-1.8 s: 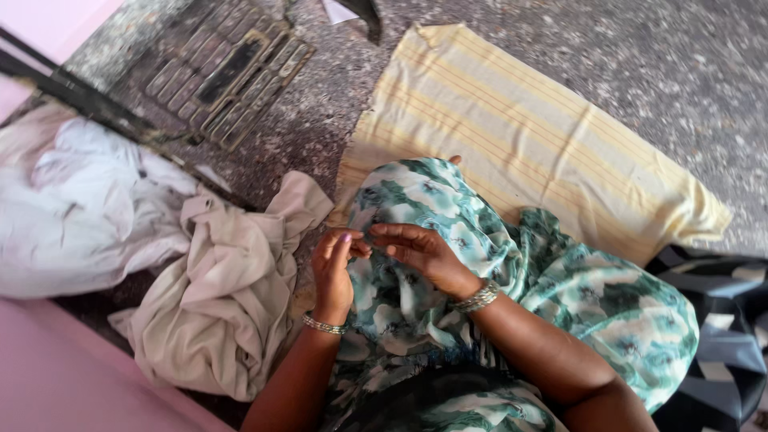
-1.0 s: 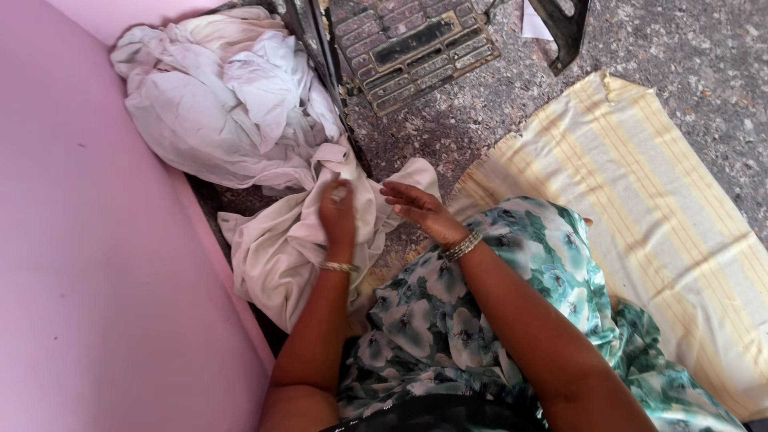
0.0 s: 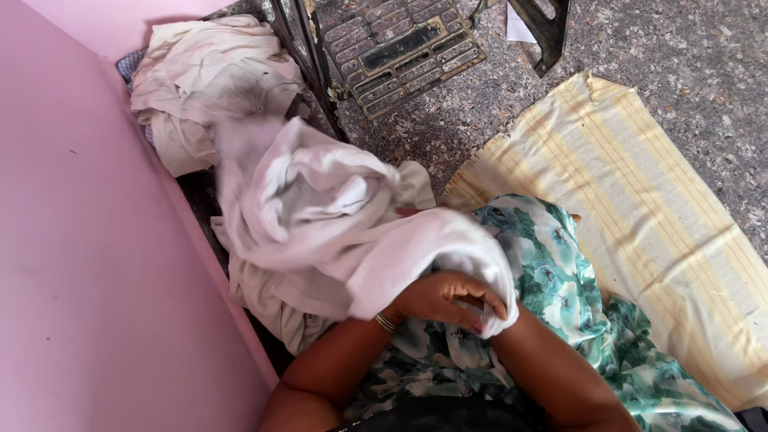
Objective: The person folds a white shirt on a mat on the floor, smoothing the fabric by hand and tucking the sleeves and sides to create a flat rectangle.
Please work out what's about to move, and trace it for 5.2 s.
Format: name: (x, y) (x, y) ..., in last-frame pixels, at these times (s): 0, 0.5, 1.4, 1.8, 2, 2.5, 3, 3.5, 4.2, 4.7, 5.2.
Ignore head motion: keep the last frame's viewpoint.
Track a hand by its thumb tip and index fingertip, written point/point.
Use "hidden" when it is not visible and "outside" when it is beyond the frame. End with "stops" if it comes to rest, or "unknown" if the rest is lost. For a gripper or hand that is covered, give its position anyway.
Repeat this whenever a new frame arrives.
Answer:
white shirt: (330, 210) (526, 233) (588, 259) (720, 390) (712, 391) (740, 342) (708, 318) (736, 335) (645, 335) (622, 292) outside
left hand: (486, 308)/(483, 307) (424, 218)/(428, 220) (542, 290)/(548, 294) (583, 279)/(588, 284) (604, 265)/(608, 270) (578, 272)/(583, 277) (568, 283)/(571, 288) (567, 244)/(569, 241) outside/(510, 409) (485, 426)/(503, 415) outside
right hand: (395, 220)/(415, 160) (415, 232)/(442, 178) (577, 254)/(634, 238) (572, 315)/(627, 302) (546, 320)/(592, 303) (605, 313)/(637, 303) (579, 305)/(606, 293) (586, 315)/(593, 307) (572, 292)/(589, 290) (553, 292)/(613, 282) (702, 348)/outside

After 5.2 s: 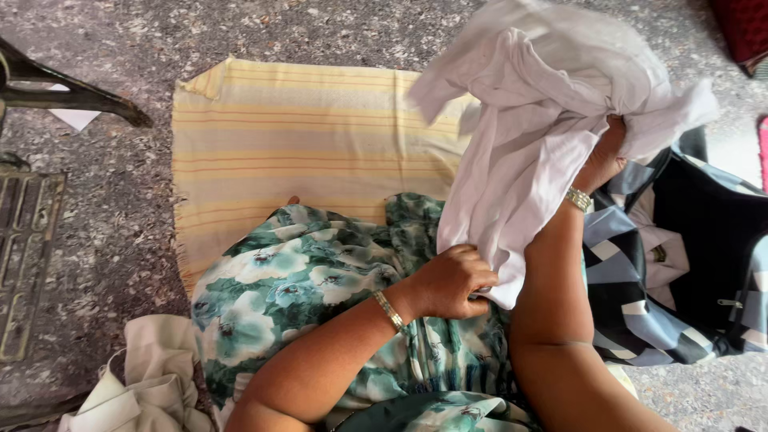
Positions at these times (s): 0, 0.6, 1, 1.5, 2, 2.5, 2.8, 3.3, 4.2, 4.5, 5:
white shirt: (540, 132) (448, 143) (448, 151) (458, 154) (460, 150) (457, 148) (456, 146) (461, 150) (460, 150) (439, 151) (440, 155)
left hand: (484, 305)/(490, 289) (406, 198)/(414, 165) (410, 207)/(396, 205) (388, 210)/(399, 198) (402, 208)/(405, 197) (390, 204)/(391, 199) (384, 193)/(382, 193) (408, 199)/(394, 201) (363, 196)/(390, 178) (319, 159)/(353, 146) (387, 188)/(375, 152)
right hand: (479, 138)/(521, 107) (410, 212)/(410, 169) (403, 200)/(388, 190) (394, 236)/(379, 206) (408, 208)/(402, 205) (404, 211)/(403, 202) (412, 219)/(412, 200) (490, 159)/(503, 158) (380, 186)/(423, 139) (353, 246)/(355, 195) (427, 167)/(425, 152)

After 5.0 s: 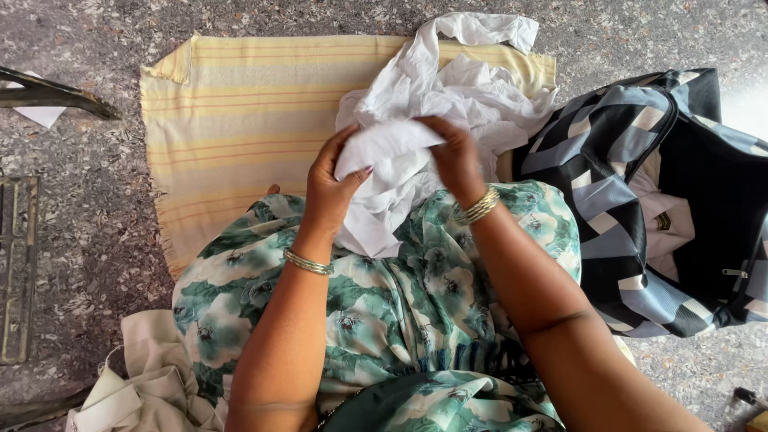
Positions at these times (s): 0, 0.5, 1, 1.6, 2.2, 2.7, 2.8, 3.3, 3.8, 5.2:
white shirt: (426, 126) (452, 124) (442, 135) (408, 134) (428, 120) (427, 118) (426, 117) (421, 122) (426, 116) (431, 119)
left hand: (370, 167)/(354, 127) (338, 166)/(335, 153) (294, 188)/(280, 166) (319, 151)/(326, 157) (332, 155)/(356, 166) (382, 183)/(377, 177) (381, 182)/(373, 177) (352, 167)/(347, 165) (355, 171)/(353, 174) (351, 173)/(352, 173)
right hand: (414, 139)/(410, 123) (600, 91)/(616, 76) (664, 81)/(662, 68) (438, 112)/(441, 93) (391, 149)/(383, 152) (381, 168)/(384, 157) (378, 168)/(383, 159) (389, 194)/(393, 176) (378, 163)/(378, 159) (368, 175)/(365, 175)

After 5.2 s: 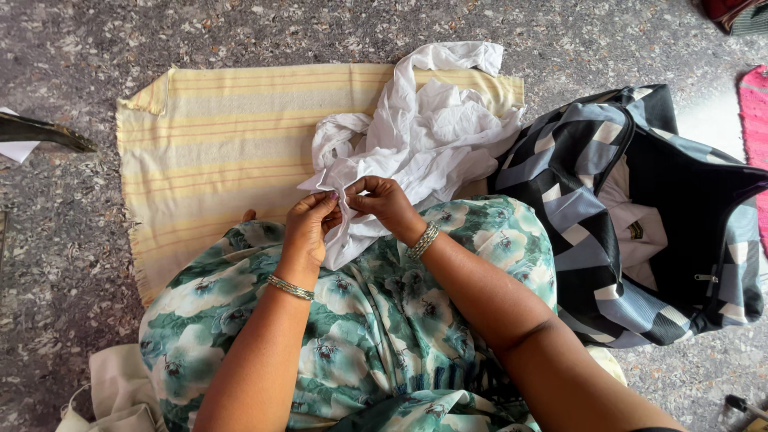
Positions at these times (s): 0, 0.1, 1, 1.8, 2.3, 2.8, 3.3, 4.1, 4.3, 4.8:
white shirt: (408, 142) (411, 142) (419, 145) (416, 148) (421, 148) (424, 146) (413, 144) (412, 187) (400, 212) (386, 211)
left hand: (333, 196)/(335, 195) (335, 197)/(336, 198) (333, 200)/(335, 197) (330, 197)/(329, 196) (327, 198)/(324, 194) (327, 189)/(319, 180) (381, 210)/(376, 207) (360, 292)/(362, 244) (391, 242)/(380, 208) (324, 209)/(323, 203)
right hand: (350, 197)/(347, 196) (350, 200)/(347, 196) (343, 208)/(349, 196) (339, 214)/(343, 198) (338, 211)/(342, 200) (338, 220)/(347, 196) (424, 141)/(423, 132) (489, 109)/(485, 99) (377, 213)/(369, 193) (414, 210)/(423, 195)

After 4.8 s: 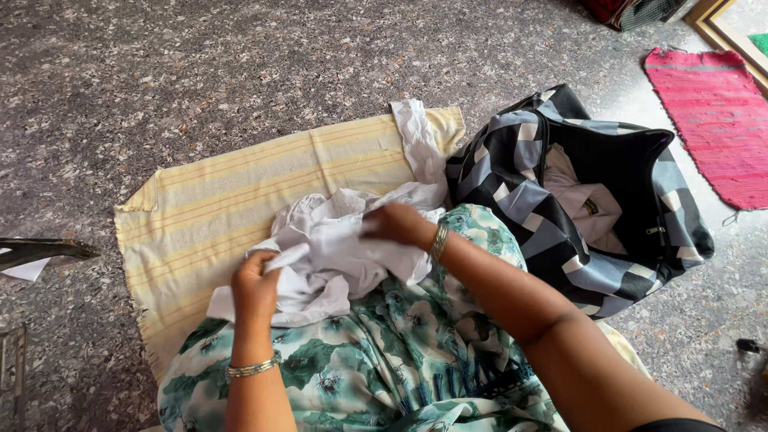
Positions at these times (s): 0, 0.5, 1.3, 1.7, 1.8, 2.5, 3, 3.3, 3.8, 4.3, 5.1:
white shirt: (336, 246) (318, 232) (307, 225) (299, 228) (299, 228) (300, 230) (295, 229) (299, 229) (294, 225) stops
left hand: (276, 259)/(274, 253) (297, 258)/(289, 259) (313, 272)/(311, 274) (331, 292)/(322, 289) (328, 293)/(322, 289) (260, 244)/(260, 249) (252, 243)/(252, 248) (283, 252)/(282, 257) (296, 252)/(299, 255) (293, 249)/(297, 252) (302, 251)/(305, 255)
right hand: (361, 238)/(368, 223) (344, 236)/(345, 217) (332, 264)/(331, 251) (326, 253)/(333, 245) (329, 260)/(335, 250) (349, 287)/(351, 272) (306, 243)/(316, 233) (314, 249)/(318, 246) (311, 257)/(313, 248) (312, 249)/(310, 245) (307, 256)/(310, 246)

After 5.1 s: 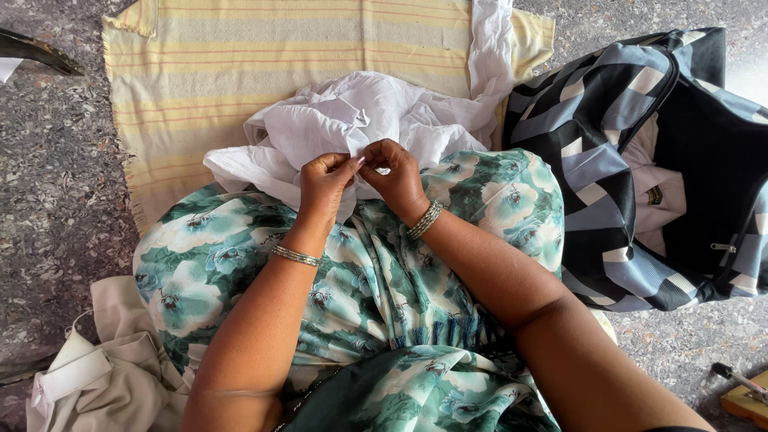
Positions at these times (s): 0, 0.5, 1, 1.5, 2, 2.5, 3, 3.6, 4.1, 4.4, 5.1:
white shirt: (358, 124) (356, 121) (352, 127) (332, 124) (346, 125) (351, 124) stops
left hand: (356, 159)/(357, 164) (347, 154)/(350, 154) (366, 168)/(360, 162) (340, 158)/(343, 154) (354, 149)/(340, 166) (358, 157)/(356, 164) stops
right hand: (359, 166)/(366, 157) (360, 164)/(362, 152) (384, 119)/(385, 117) (369, 120)/(366, 114) (369, 161)/(371, 146) (388, 148)/(390, 149) (369, 161)/(374, 152) (370, 162)/(368, 152) (377, 158)/(370, 152) (375, 158)/(369, 154) (369, 164)/(370, 154)

